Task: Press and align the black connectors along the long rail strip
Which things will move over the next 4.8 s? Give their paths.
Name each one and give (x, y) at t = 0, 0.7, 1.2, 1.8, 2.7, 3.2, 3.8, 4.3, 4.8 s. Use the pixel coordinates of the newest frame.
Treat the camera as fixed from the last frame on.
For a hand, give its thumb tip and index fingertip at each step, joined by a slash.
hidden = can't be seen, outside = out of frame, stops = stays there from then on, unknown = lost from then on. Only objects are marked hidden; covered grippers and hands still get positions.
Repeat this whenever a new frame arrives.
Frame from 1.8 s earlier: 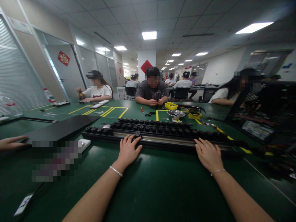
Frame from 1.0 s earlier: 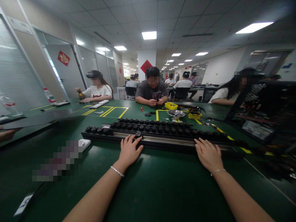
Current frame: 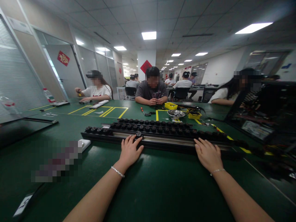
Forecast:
small black connector: (139, 134) (139, 134) (140, 135) (140, 135) (141, 135) (142, 135) (144, 136) stops
left hand: (142, 146)/(142, 138) (142, 146)/(142, 138) (142, 146)/(141, 138) (142, 146)/(140, 139) (142, 143)/(137, 133) (142, 143)/(138, 133) (144, 144)/(141, 134) stops
right hand: (197, 145)/(194, 140) (197, 145)/(194, 140) (197, 145)/(194, 140) (197, 145)/(194, 140) (180, 145)/(178, 139) (179, 146)/(177, 140) (179, 146)/(177, 140) (178, 147)/(176, 140) (156, 147)/(152, 139)

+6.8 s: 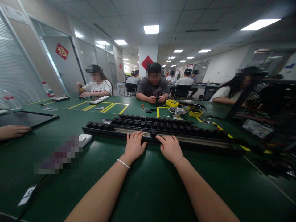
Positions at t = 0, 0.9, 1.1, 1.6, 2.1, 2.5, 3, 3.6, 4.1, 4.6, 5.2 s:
small black connector: (153, 133) (154, 133) (154, 133) (156, 133) (157, 133) (157, 133) (158, 134) (161, 134) (163, 134) (166, 135) (166, 136)
right hand: (162, 145)/(156, 137) (163, 144)/(157, 137) (163, 143)/(157, 137) (164, 143)/(159, 137) (164, 144)/(159, 138) (164, 144)/(159, 138) (166, 144)/(161, 138) (168, 143)/(163, 138) (166, 141)/(166, 138) (162, 136)/(167, 132) (164, 136)/(165, 132)

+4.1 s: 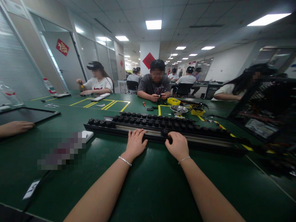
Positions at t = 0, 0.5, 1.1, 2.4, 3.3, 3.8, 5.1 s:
small black connector: (165, 132) (168, 133) (168, 134) (173, 134) (177, 135) (178, 135) (182, 135)
right hand: (168, 139)/(168, 136) (164, 134)/(169, 130) (166, 134)/(167, 131) (171, 134)/(172, 132) (174, 135)/(176, 132) (176, 136)/(178, 132) (179, 136)/(181, 133)

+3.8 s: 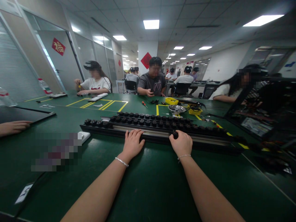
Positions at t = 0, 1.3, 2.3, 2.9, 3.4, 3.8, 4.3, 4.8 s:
small black connector: (175, 134) (179, 135) (179, 135) (181, 134) (182, 134) (183, 135) stops
right hand: (173, 135)/(175, 132) (176, 135)/(178, 132) (176, 135)/(179, 133) (178, 135)/(180, 133) (179, 136)/(181, 133) (181, 136)/(182, 132) (182, 136)/(184, 132) (183, 136)/(185, 132)

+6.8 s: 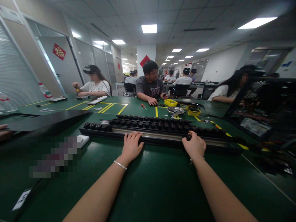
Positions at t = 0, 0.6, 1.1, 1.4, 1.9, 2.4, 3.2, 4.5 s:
small black connector: (189, 137) (190, 137) (191, 137) (192, 137) (193, 137) (193, 138) (193, 138) (196, 138)
right hand: (186, 138)/(189, 132) (187, 138)/(189, 133) (189, 138)/(191, 133) (189, 138)/(192, 133) (190, 139)/(193, 133) (190, 138)/(192, 134) (191, 139)/(193, 133) (193, 139)/(195, 134)

